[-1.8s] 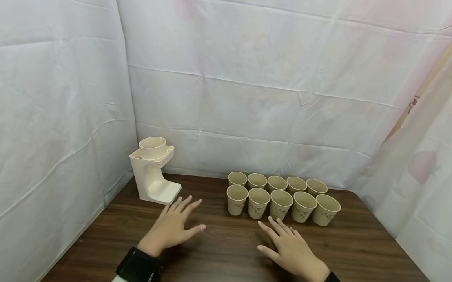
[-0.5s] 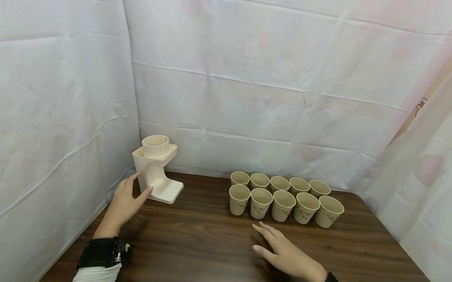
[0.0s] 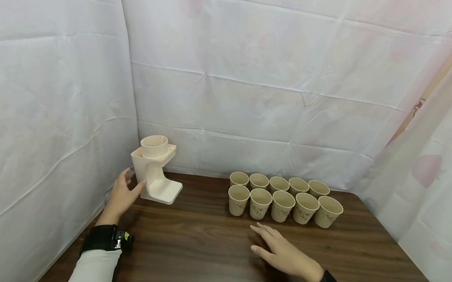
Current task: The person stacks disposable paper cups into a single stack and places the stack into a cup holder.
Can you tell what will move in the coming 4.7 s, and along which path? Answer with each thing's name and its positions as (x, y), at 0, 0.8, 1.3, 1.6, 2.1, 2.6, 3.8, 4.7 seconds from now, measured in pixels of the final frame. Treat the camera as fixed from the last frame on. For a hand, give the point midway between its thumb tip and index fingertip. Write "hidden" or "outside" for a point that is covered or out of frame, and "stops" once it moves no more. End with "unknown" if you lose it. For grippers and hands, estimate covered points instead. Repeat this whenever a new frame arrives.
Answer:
cream plastic cup holder: (155, 170) (154, 170) (154, 170) (154, 170) (155, 171) (157, 173) (167, 183) (176, 186)
left hand: (131, 175) (136, 167) (136, 166) (136, 167) (136, 167) (138, 170) (148, 181) (160, 186)

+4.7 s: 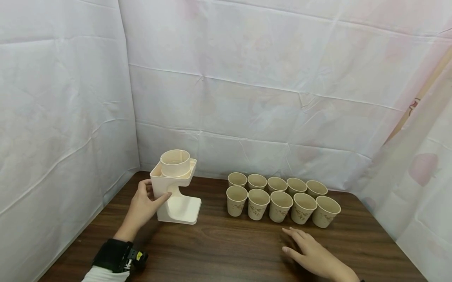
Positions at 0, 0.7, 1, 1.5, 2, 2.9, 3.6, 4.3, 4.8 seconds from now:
left hand: (158, 188) (167, 188) (165, 189) (165, 194) (190, 208) (223, 232) (234, 241) (236, 245) (236, 246)

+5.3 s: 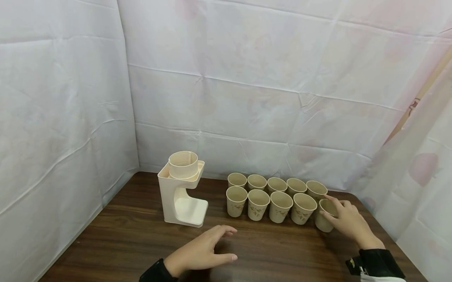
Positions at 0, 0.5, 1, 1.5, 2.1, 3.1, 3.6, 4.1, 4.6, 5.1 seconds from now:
beige printed paper cup: (326, 215) (324, 222) (312, 230) (292, 237) (277, 241) (259, 246) (253, 248) (252, 249) stops
left hand: (234, 246) (233, 243) (230, 240) (225, 240) (226, 240) (239, 242) (245, 246) (247, 247) stops
right hand: (322, 205) (319, 210) (304, 220) (284, 230) (270, 235) (257, 243) (250, 246) stops

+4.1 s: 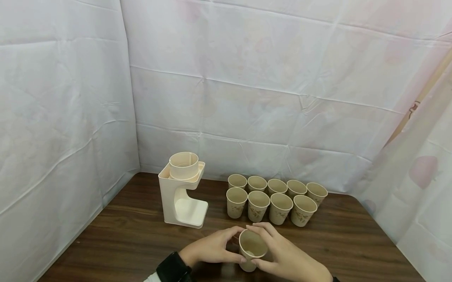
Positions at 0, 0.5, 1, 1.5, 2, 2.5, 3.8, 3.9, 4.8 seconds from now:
right hand: (250, 246) (252, 247) (251, 246) (251, 247) (257, 246) (265, 238) (298, 204) (298, 203) (297, 201)

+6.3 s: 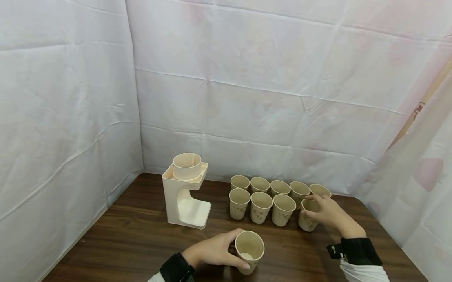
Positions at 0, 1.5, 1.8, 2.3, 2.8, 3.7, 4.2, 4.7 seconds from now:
beige printed paper cup: (249, 251) (248, 251) (248, 251) (248, 251) (247, 253) (244, 258) stops
beige printed paper cup: (309, 215) (294, 216) (287, 215) (273, 216) (259, 224) (249, 234) (246, 241) (245, 245)
right hand: (304, 206) (288, 207) (282, 207) (270, 210) (255, 223) (243, 234) (238, 241) (237, 246)

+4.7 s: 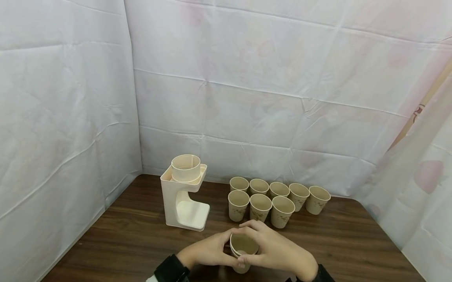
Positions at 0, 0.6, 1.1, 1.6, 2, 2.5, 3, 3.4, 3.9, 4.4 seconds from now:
right hand: (235, 249) (235, 251) (239, 245) (250, 226) (260, 211) (268, 204) (275, 199) (273, 202) (274, 204) (276, 205)

